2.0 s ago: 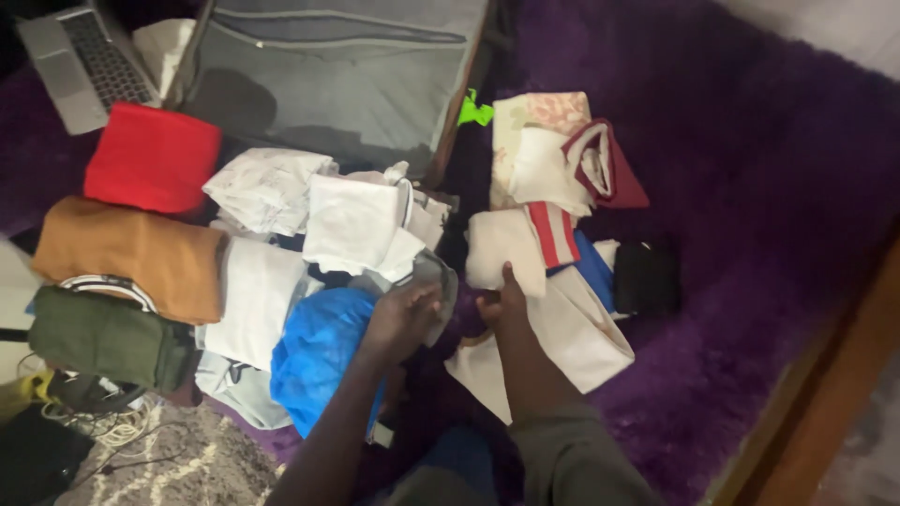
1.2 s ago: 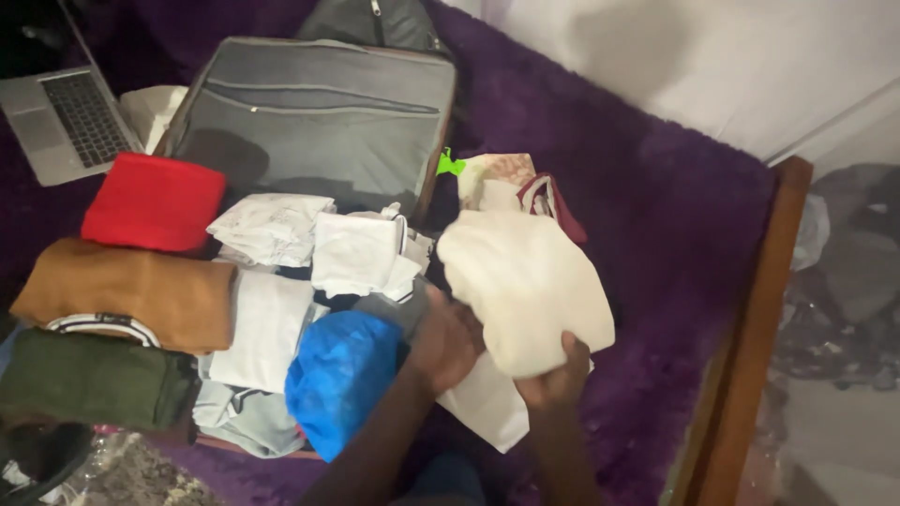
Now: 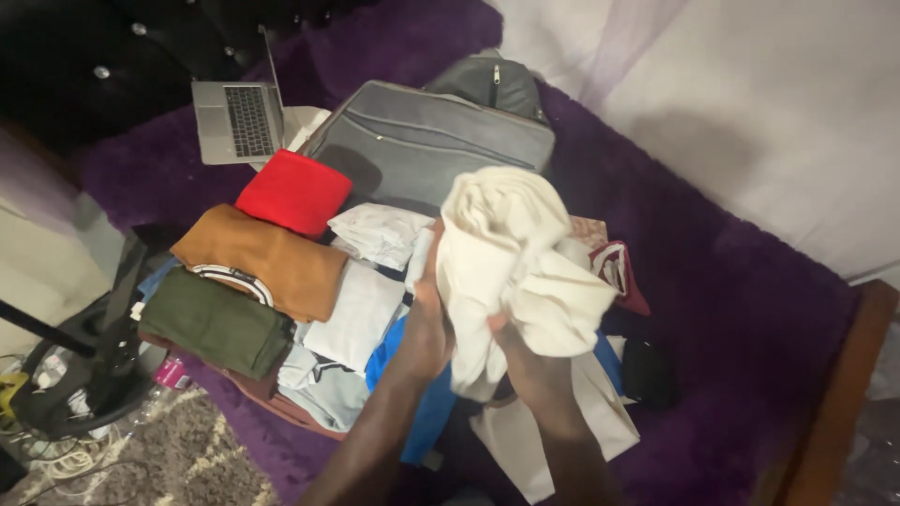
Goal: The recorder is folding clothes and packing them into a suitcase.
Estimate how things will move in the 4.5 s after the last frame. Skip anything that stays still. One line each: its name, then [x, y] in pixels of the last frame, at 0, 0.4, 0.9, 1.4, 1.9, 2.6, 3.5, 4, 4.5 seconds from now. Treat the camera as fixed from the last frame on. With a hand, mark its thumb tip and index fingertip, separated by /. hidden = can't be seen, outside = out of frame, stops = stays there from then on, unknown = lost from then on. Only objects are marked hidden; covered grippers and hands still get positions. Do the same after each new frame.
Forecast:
cream garment: [513, 270] [467, 287] [448, 304] [450, 299] [450, 304] [439, 285] [380, 291] [189, 370] [131, 423]
left hand: [449, 281]/[451, 227] [417, 269]/[410, 243] [408, 273]/[382, 240] [402, 274]/[385, 251] [394, 289]/[385, 260] [407, 294]/[395, 260] [276, 309]/[279, 301] [164, 475]/[180, 361] [64, 503]/[117, 404]
right hand: [488, 326]/[506, 296] [538, 285]/[501, 261] [538, 282]/[481, 261] [537, 283]/[534, 250] [506, 267]/[493, 254] [475, 276]/[482, 250] [425, 282]/[422, 232] [202, 446]/[214, 342] [169, 454]/[158, 378]

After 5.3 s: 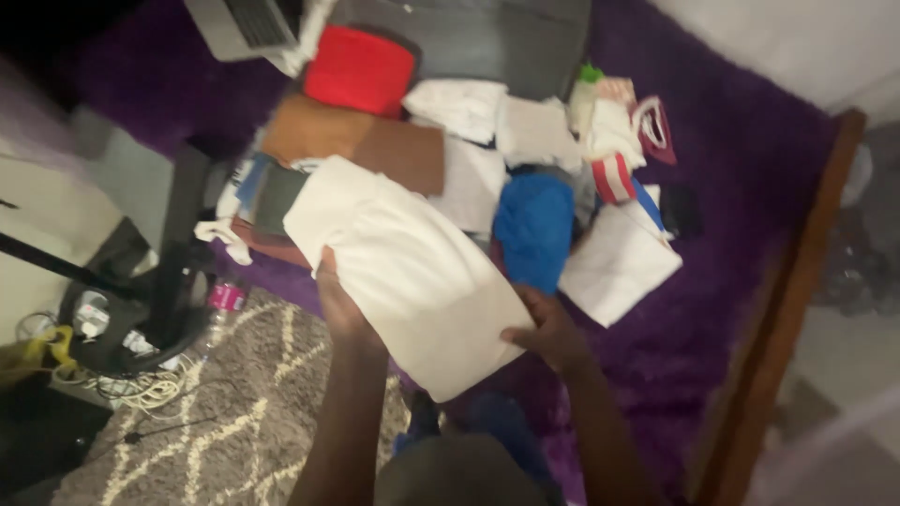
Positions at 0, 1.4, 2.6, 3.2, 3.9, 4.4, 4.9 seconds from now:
cream garment: [411, 277] [366, 317] [398, 197] [504, 123] [478, 150] [491, 148] [480, 151]
left hand: [332, 254]/[378, 220] [251, 315]/[281, 302] [324, 164]/[323, 152] [464, 70]/[463, 62] [418, 108]/[412, 103] [488, 132]/[477, 100] [472, 151]/[464, 104]
right hand: [506, 337]/[500, 295] [430, 307]/[434, 279] [472, 197]/[477, 191] [552, 103]/[590, 96] [527, 145]/[548, 144] [504, 133]/[538, 110] [483, 142]/[518, 120]

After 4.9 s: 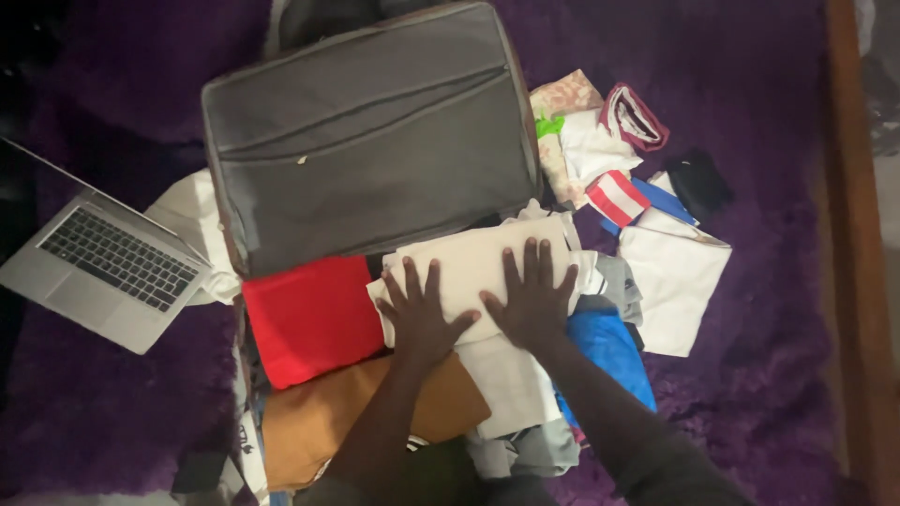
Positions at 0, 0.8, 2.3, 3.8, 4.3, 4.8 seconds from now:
cream garment: [474, 281] [469, 286] [494, 271] stops
left hand: [480, 315]/[433, 260] [423, 274]/[377, 263] [484, 354]/[489, 335] [742, 469]/[728, 443] [702, 420]/[695, 401] [685, 317]/[671, 298]
right hand: [485, 296]/[510, 249] [499, 291]/[523, 253] [616, 400]/[618, 378] outside/[808, 497] [812, 443]/[779, 419] [756, 317]/[725, 294]

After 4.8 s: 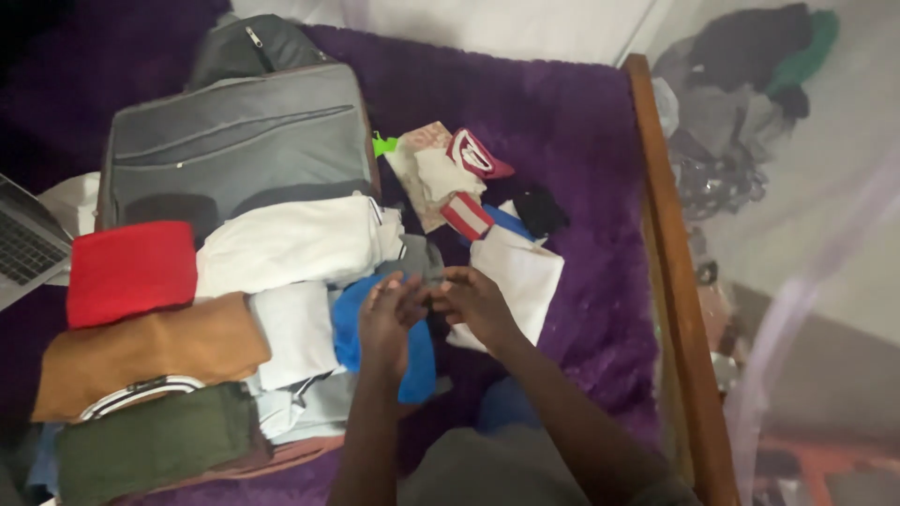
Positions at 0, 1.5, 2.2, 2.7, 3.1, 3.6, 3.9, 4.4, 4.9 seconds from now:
maroon and white folded garment: [478, 156] [460, 172] [522, 173] [451, 208] [430, 222] [440, 223] [352, 273] [296, 367] outside
left hand: [394, 285]/[400, 276] [430, 209]/[424, 209] [451, 234]/[439, 230] [414, 228]/[404, 227] [406, 235]/[395, 223] [392, 296]/[363, 271] [352, 303]/[364, 292] [270, 453]/[283, 374] outside
right hand: [446, 284]/[445, 274] [487, 176]/[475, 182] [534, 176]/[527, 174] [477, 216]/[466, 209] [464, 250]/[455, 239] [445, 243]/[441, 221] [390, 333]/[370, 306] [305, 386]/[288, 363] outside/[257, 497]

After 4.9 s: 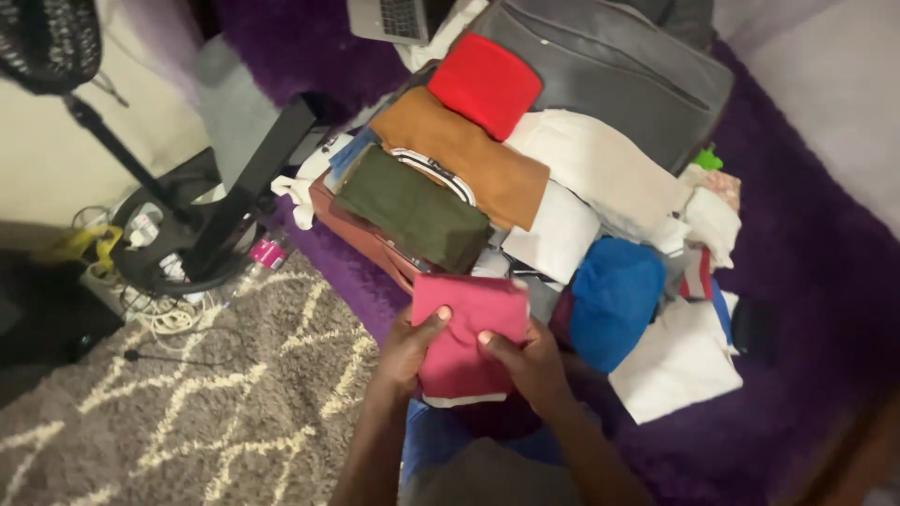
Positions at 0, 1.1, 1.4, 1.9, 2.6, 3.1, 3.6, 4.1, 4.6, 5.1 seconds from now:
maroon and white folded garment: [468, 335] [553, 331] [560, 317] [553, 308] [598, 221] [565, 218] [587, 213] [577, 218] [604, 203] [602, 204]
bright blue cloth bundle: [616, 299] [616, 299] [616, 299] [616, 299] [616, 299] [616, 299] [616, 299] [616, 299] [651, 285] [653, 259]
left hand: [444, 311]/[451, 300] [519, 334]/[510, 302] [525, 319]/[525, 308] [509, 309]/[499, 283] [535, 209]/[541, 173] [525, 195]/[541, 167] [558, 230]/[574, 203] [556, 229]/[568, 205] [616, 276]/[639, 242] [613, 259]/[628, 226]
right hand: [485, 339]/[484, 319] [577, 355]/[573, 337] [587, 338]/[579, 322] [592, 301]/[572, 288] [623, 230]/[628, 221] [588, 229]/[613, 221] [560, 231]/[591, 218] [555, 233]/[587, 224] [597, 319]/[684, 307] [603, 283]/[664, 270]

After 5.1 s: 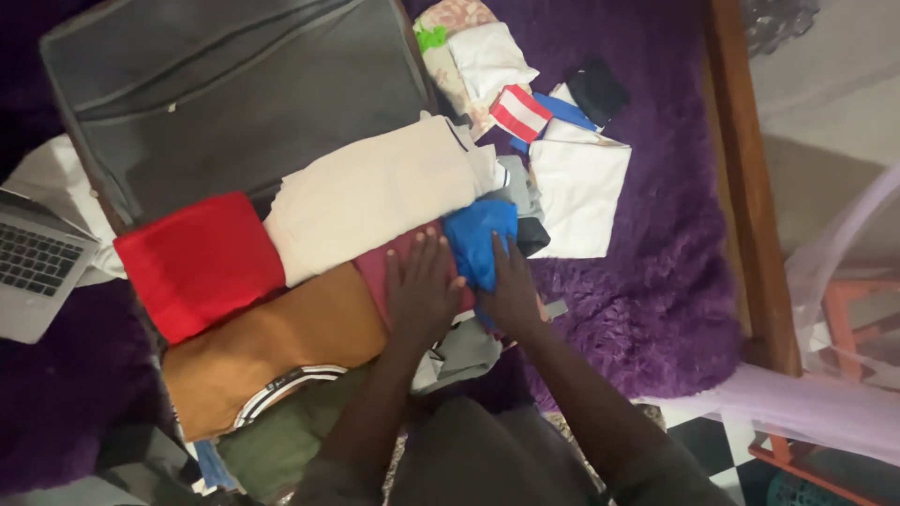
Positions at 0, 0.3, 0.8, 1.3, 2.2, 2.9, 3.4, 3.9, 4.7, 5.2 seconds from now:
maroon and white folded garment: [408, 278] [404, 282] [411, 282] [410, 301] stops
bright blue cloth bundle: [482, 246] [478, 251] [480, 254] [491, 277] stops
white folded shirt: [577, 191] [577, 191] [577, 191] [577, 191] [577, 191] [577, 191] [577, 191] [577, 191] [528, 210] [543, 195]
left hand: [462, 278]/[437, 239] [457, 280]/[435, 243] [461, 284]/[439, 243] [495, 299]/[460, 263] [591, 405]/[584, 382] [642, 374]/[637, 359] [557, 318]/[561, 305] [545, 257]/[545, 247] [580, 173]/[571, 181] [551, 180]/[536, 197]
right hand: [476, 287]/[495, 231] [475, 288]/[498, 236] [471, 248]/[498, 220] [556, 299]/[571, 285] [655, 409]/[637, 394] [692, 394]/[666, 383] [606, 330]/[586, 322] [575, 260]/[556, 262] [557, 173]/[577, 151] [588, 216]/[584, 190]

